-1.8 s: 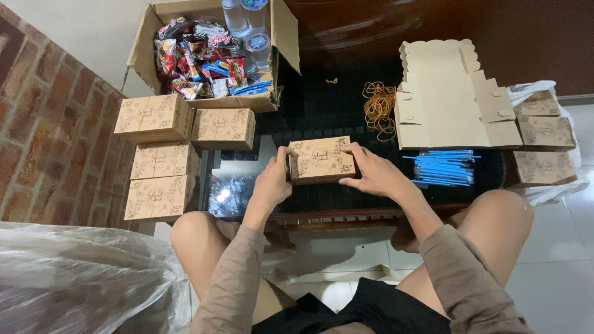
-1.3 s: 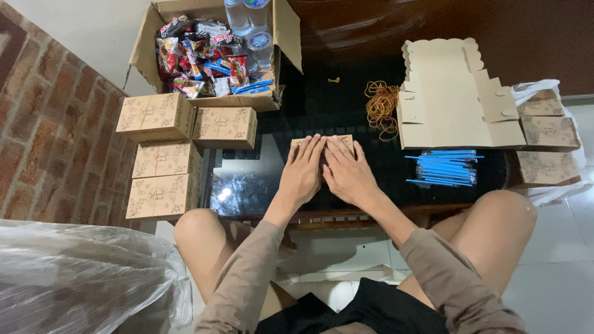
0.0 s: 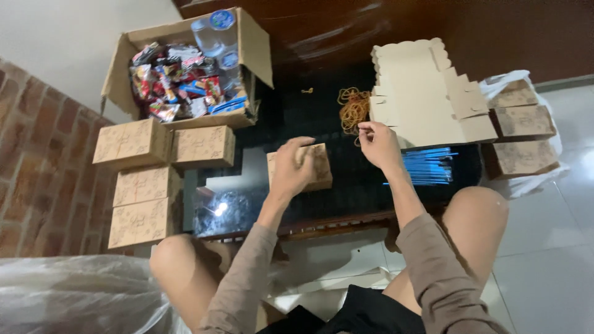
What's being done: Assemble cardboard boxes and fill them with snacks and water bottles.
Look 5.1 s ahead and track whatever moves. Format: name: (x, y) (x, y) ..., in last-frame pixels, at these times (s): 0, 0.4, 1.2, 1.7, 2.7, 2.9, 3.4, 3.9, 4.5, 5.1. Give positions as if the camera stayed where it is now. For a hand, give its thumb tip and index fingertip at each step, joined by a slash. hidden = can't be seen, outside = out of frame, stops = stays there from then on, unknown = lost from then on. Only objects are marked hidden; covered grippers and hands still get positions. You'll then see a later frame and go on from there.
printed brown snack box: (301, 168) (299, 166) (299, 166) (299, 166) (299, 166) (299, 166) (299, 166) (301, 167) (305, 157) (307, 157)
orange rubber band: (358, 139) (368, 134) (360, 132) (348, 156) (356, 180) (340, 183) (354, 192) (341, 189) (332, 191) (311, 180)
left hand: (309, 153)/(315, 141) (360, 143)/(362, 141) (358, 136)/(358, 134) (343, 164)/(348, 156) (361, 192)/(355, 197) (323, 179)/(329, 209) (300, 217)/(336, 192) (307, 183)/(308, 194) (298, 170)/(294, 188) (286, 156)/(294, 167)
right hand: (358, 132)/(356, 124) (378, 145)/(370, 138) (363, 134)/(362, 132) (350, 163)/(345, 157) (345, 133)/(340, 143) (341, 132)/(351, 129) (340, 130)/(333, 136) (315, 156)/(319, 150) (315, 150)/(323, 152) (315, 158)/(323, 152)

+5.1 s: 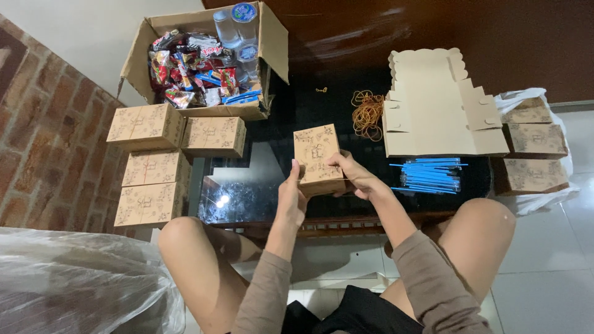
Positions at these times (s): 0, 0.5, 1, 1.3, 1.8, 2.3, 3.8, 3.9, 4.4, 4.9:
printed brown snack box: (318, 158) (303, 165) (302, 167) (305, 167) (303, 170) (287, 178) (137, 160) (139, 159) (135, 156) (135, 156)
orange rubber band: (320, 181) (303, 170) (301, 164) (304, 162) (302, 164) (287, 174) (136, 156) (137, 156) (133, 155) (129, 155)
left hand: (298, 154)/(304, 166) (293, 157)/(295, 161) (291, 171)/(282, 179) (292, 170)/(280, 175) (267, 148)/(284, 145) (264, 198)/(258, 188) (115, 171)/(121, 180) (115, 171)/(120, 180) (233, 139)/(216, 115) (404, 163)/(404, 142)
right hand: (325, 159)/(334, 154) (305, 163)/(316, 153) (309, 164)/(318, 164) (343, 155)/(344, 154) (310, 200)/(338, 190) (310, 182)/(318, 163) (144, 165)/(170, 148) (145, 166)/(171, 149) (280, 145)/(277, 125) (407, 156)/(423, 127)

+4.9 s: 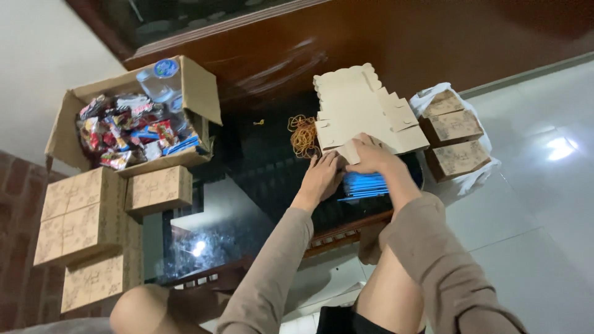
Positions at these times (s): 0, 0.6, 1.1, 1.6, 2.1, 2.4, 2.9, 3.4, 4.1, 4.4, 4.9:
flat cardboard box blank: (362, 113) (362, 109) (360, 114) (360, 117) (360, 116) (360, 117) (361, 115) (368, 97) (323, 120) (302, 150) (251, 187)
left hand: (344, 176)/(340, 156) (333, 145)/(332, 145) (340, 157)/(324, 139) (334, 162)/(327, 146) (333, 171)/(331, 151) (332, 170)/(330, 149) (335, 164)/(327, 145) (333, 162)/(326, 145) (315, 156)/(314, 141) (279, 147)/(285, 149) (221, 206)/(211, 206)
right hand: (343, 169)/(353, 140) (337, 158)/(343, 142) (359, 132)/(360, 141) (353, 152)/(352, 141) (324, 162)/(318, 146) (324, 160)/(322, 141) (333, 147)/(346, 126) (368, 134)/(380, 104) (331, 143)/(339, 108) (284, 191)/(284, 148) (251, 243)/(250, 215)

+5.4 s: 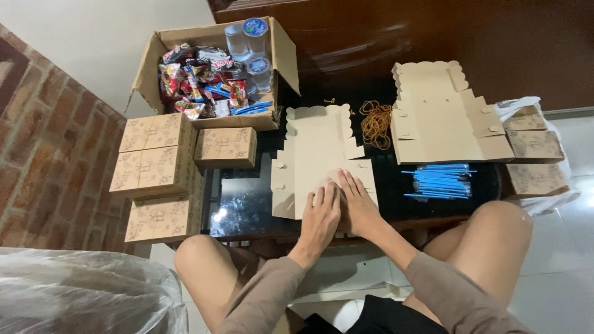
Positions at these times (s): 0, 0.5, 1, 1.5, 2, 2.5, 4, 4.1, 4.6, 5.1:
left hand: (334, 200)/(337, 187) (322, 197)/(308, 170) (325, 201)/(297, 170) (335, 218)/(311, 178) (334, 227)/(325, 187) (311, 199)/(305, 202) (336, 212)/(336, 189) (348, 220)/(340, 193) (293, 188)/(282, 168) (310, 201)/(306, 175)
right hand: (334, 220)/(331, 183) (324, 208)/(332, 176) (325, 209)/(341, 170) (332, 200)/(344, 168) (336, 231)/(340, 185) (363, 195)/(354, 191) (341, 195)/(341, 173) (343, 195)/(341, 173) (346, 197)/(343, 172) (332, 206)/(340, 168)

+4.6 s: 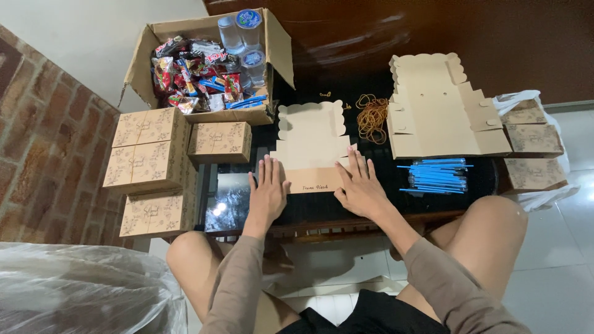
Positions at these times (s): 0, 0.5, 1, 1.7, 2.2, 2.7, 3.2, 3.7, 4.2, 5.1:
flat cardboard box blank: (314, 152) (313, 151) (314, 152) (319, 161) (319, 159) (315, 160) (296, 174) (308, 168) (308, 168) (314, 161)
left hand: (287, 181)/(276, 161) (304, 194)/(301, 168) (301, 191)/(299, 179) (289, 179)/(273, 173) (307, 187)/(296, 171) (298, 189)/(294, 168) (322, 196)/(319, 173) (300, 187)/(276, 164) (300, 186)/(275, 164) (295, 177)/(297, 167)
right hand: (340, 189)/(338, 164) (326, 199)/(335, 161) (361, 182)/(349, 167) (356, 162)/(368, 146) (322, 186)/(319, 168) (347, 172)/(351, 152) (322, 192)/(321, 170) (344, 178)/(344, 160) (344, 185)/(335, 169) (349, 174)/(345, 160)

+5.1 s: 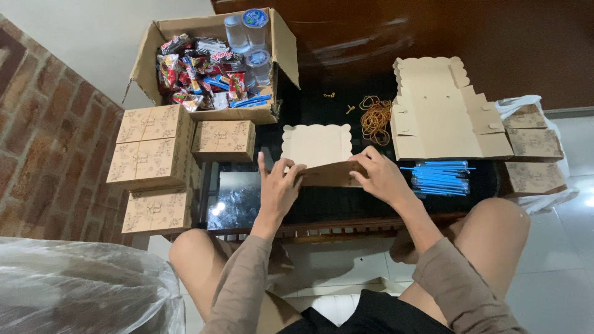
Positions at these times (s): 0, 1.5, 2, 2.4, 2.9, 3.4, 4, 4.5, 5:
flat cardboard box blank: (318, 161) (318, 162) (316, 163) (315, 164) (319, 163) (317, 164) (318, 163) (318, 170) (322, 176)
left hand: (299, 177)/(302, 167) (299, 135)/(311, 113) (313, 153)/(308, 111) (303, 148)/(309, 125) (312, 144)/(319, 123) (286, 133)/(291, 122) (288, 132)/(306, 103) (300, 159)/(307, 138) (313, 177)/(310, 155)
right hand: (354, 176)/(350, 161) (322, 142)/(317, 119) (322, 146)/(312, 114) (315, 145)/(326, 121) (321, 142)/(336, 122) (323, 151)/(328, 115) (322, 149)/(321, 112) (329, 146)/(319, 138) (323, 173)/(324, 153)

